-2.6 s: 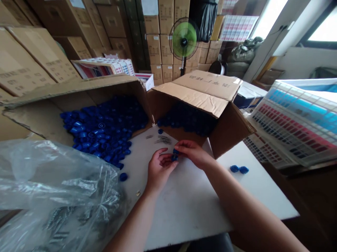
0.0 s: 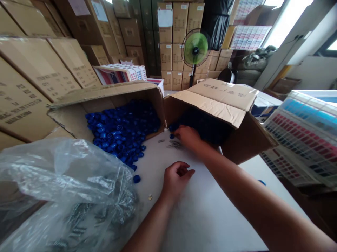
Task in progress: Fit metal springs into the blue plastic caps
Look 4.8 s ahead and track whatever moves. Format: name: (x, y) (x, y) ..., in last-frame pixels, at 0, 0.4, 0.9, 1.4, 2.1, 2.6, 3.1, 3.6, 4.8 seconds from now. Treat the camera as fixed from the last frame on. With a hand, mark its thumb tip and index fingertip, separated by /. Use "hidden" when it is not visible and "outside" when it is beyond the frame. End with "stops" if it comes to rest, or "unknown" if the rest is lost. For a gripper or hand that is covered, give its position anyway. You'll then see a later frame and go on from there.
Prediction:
blue plastic cap: (172, 136) (177, 146) (192, 168) (173, 162) (177, 163) (175, 158) (173, 154) stops
small metal spring: hidden hidden hidden (173, 144) (185, 145) (178, 147) (171, 150) (174, 152) (173, 152)
left hand: (196, 170)/(191, 168) (185, 164)/(177, 154) (193, 171)/(197, 165) (179, 159)/(179, 157) (175, 159)/(178, 158) (186, 163)/(183, 158) (173, 157)/(171, 149) stops
right hand: (180, 138)/(176, 138) (179, 149)/(180, 150) (175, 149)/(173, 144) (174, 141)/(173, 141) (186, 141)/(184, 141) (161, 144)/(157, 142) (175, 150)/(175, 149) (175, 154)/(175, 151) (176, 151)/(175, 149)

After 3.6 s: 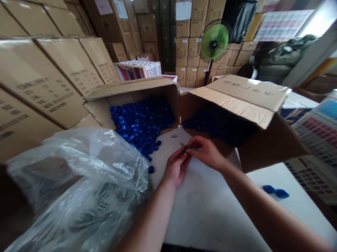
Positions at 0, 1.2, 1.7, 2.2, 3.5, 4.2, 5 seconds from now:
blue plastic cap: (151, 169) (151, 169) (166, 155) (184, 138) (190, 140) (189, 142) (189, 145)
right hand: (188, 150)/(188, 146) (189, 146)/(188, 144) (143, 167)/(144, 167) (179, 146)/(179, 136) (194, 140)/(190, 137) (193, 141)/(189, 139) (192, 144)/(188, 142)

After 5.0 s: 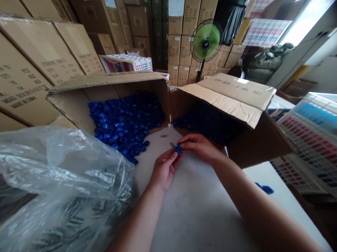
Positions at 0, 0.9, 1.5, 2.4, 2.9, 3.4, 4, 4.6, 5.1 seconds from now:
blue plastic cap: (178, 150) (178, 152) (242, 190) (247, 190) (250, 189) stops
blue plastic cap: hidden hidden hidden (186, 143) (183, 152) (189, 165) (184, 158) (173, 161) (171, 159)
small metal spring: hidden hidden hidden hidden hidden hidden (185, 140) (181, 152) (180, 151)
left hand: (177, 153)/(176, 147) (180, 155)/(179, 149) (192, 163)/(191, 163) (177, 153)/(179, 148) (180, 156)/(180, 152) (188, 163)/(191, 159) (184, 161)/(184, 155) (185, 156)/(182, 158) (184, 156)/(180, 155)
right hand: (182, 146)/(178, 143) (182, 154)/(178, 150) (245, 191)/(235, 185) (184, 145)/(187, 140) (183, 154)/(185, 152) (190, 147)/(189, 144) (182, 135)/(184, 139) (187, 155)/(181, 151) (188, 158)/(181, 151)

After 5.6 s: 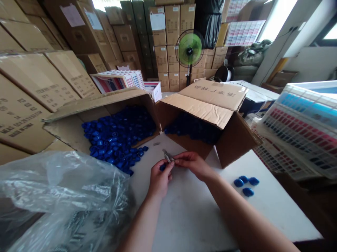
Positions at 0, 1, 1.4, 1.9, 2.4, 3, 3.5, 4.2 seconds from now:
blue plastic cap: (163, 167) (158, 184) (153, 200) (150, 196) (149, 197) (149, 198) (148, 197) (149, 200)
blue plastic cap: hidden hidden hidden hidden hidden (151, 173) (150, 165) (151, 190)
small metal spring: (170, 160) (158, 183) (150, 200) (149, 198) (149, 195) (149, 196) (148, 195) hidden
left hand: (174, 161)/(172, 161) (154, 188)/(154, 181) (150, 204)/(151, 192) (147, 203)/(147, 190) (146, 204)/(147, 192) (146, 203)/(148, 192) (147, 204)/(147, 192) (147, 205)/(148, 195)
right hand: (176, 162)/(172, 158) (162, 184)/(164, 180) (152, 202)/(153, 200) (152, 202)/(146, 199) (136, 163)/(138, 158) (152, 172)/(155, 168) (162, 169)/(163, 163) (152, 194)/(150, 184)

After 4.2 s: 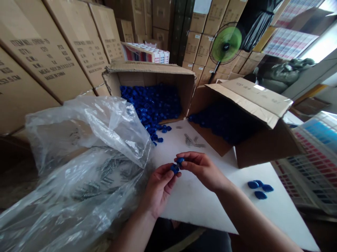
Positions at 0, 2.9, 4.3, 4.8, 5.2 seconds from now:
blue plastic cap: hidden hidden hidden (223, 155) (253, 146)
right hand: (183, 164)/(177, 156) (279, 188)/(280, 190) (204, 137)/(202, 140) (205, 124)/(205, 125) (207, 139)/(205, 138)

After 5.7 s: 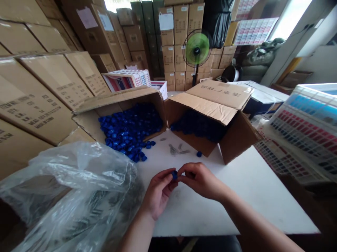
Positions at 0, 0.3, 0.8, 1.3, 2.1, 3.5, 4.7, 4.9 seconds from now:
blue plastic cap: (199, 154) (199, 154) (199, 154) (199, 154) (185, 168) (173, 172) hidden hidden
blue plastic cap: (174, 175) (171, 175) (173, 174) (171, 176) (172, 176) (173, 176) (180, 178) (222, 176)
left hand: (173, 176)/(173, 170) (169, 176)/(170, 169) (171, 176)/(171, 168) (171, 180)/(170, 170) (170, 181)/(169, 172) (172, 179)/(173, 171) (182, 182)/(180, 173) (180, 191)/(180, 182)
right hand: (179, 178)/(178, 178) (189, 171)/(182, 166) (180, 174)/(177, 172) (178, 177)/(169, 173) (188, 169)/(184, 161) (181, 169)/(179, 169) (182, 180)/(180, 175) (219, 177)/(217, 173)

